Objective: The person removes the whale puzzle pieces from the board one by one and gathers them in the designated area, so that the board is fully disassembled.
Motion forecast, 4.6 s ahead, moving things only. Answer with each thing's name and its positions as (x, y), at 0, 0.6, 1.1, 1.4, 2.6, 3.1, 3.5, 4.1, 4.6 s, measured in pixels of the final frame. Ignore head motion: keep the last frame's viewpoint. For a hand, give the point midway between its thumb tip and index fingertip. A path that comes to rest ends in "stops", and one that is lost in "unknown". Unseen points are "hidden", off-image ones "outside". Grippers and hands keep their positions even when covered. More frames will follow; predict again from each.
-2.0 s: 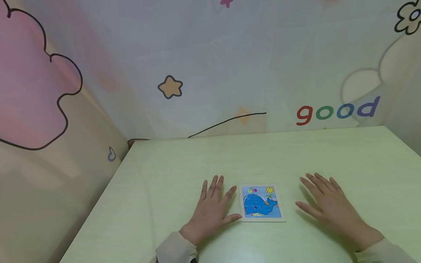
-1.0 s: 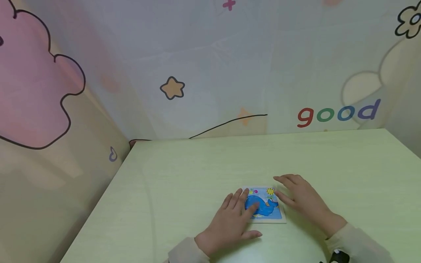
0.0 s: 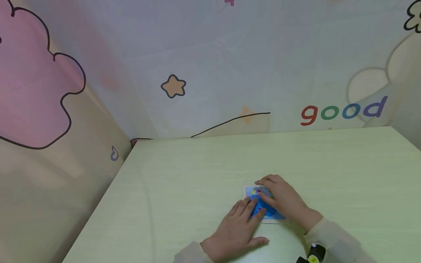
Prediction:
light blue corner puzzle piece: (251, 191) (250, 192) (251, 192) (252, 192) (292, 194) stops
right hand: (256, 184) (251, 187) (253, 187) (253, 184) (287, 184) (286, 186) (276, 180) (259, 184) (255, 190)

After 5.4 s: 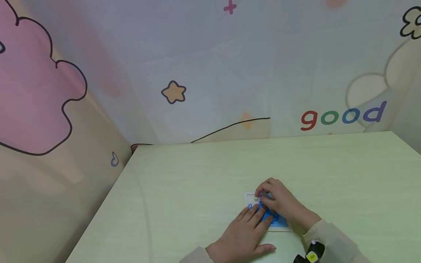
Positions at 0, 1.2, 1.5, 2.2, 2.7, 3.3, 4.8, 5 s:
puzzle piece with pink spot: (262, 197) (269, 194) (280, 193) (304, 195) (304, 201) stops
right hand: (257, 192) (262, 184) (272, 183) (293, 186) (294, 189) (289, 187) (271, 193) (271, 193)

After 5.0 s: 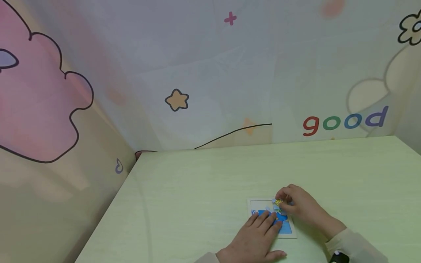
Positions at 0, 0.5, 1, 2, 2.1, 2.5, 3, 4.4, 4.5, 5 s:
puzzle piece with yellow sun: (279, 203) (280, 203) (281, 204) (303, 196) (306, 196) (318, 202) (326, 207) stops
right hand: (275, 198) (276, 196) (277, 195) (296, 187) (298, 187) (308, 192) (317, 196) (305, 190) (300, 190) (284, 198)

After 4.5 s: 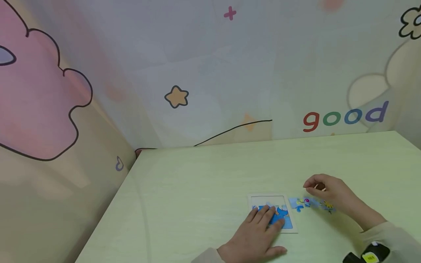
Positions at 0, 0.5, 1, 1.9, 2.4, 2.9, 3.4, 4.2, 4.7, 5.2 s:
whale tail puzzle piece: (282, 213) (282, 213) (282, 213) (283, 211) (283, 211) (294, 206) (313, 209) (330, 217) (334, 220) (334, 220)
right hand: (301, 186) (284, 194) (278, 199) (276, 201) (277, 201) (288, 196) (304, 200) (322, 205) (325, 209) (325, 209)

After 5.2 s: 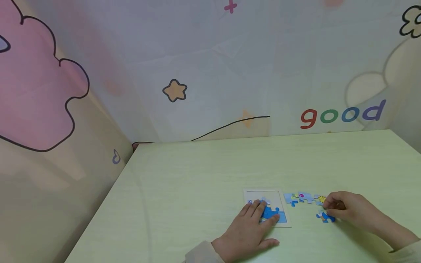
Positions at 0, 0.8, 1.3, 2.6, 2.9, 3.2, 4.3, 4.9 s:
blue whale body puzzle piece: (268, 209) (268, 209) (268, 209) (268, 208) (268, 208) (269, 207) (273, 202) (289, 201)
right hand: (319, 205) (304, 193) (288, 192) (263, 196) (263, 196) (263, 195) (270, 189) (283, 188)

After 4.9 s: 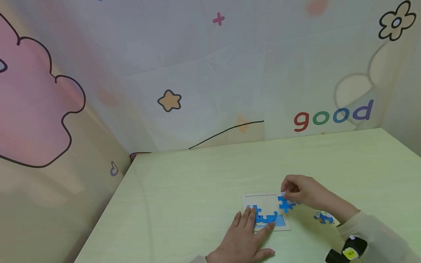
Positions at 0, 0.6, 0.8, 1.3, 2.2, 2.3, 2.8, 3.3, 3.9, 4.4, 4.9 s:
blue whale body puzzle piece: (286, 204) (297, 210) (299, 211) (307, 215) stops
right hand: (279, 191) (291, 196) (294, 197) (300, 200) (299, 202) (297, 201) (281, 195) (266, 196) (256, 199) (253, 203) (253, 202)

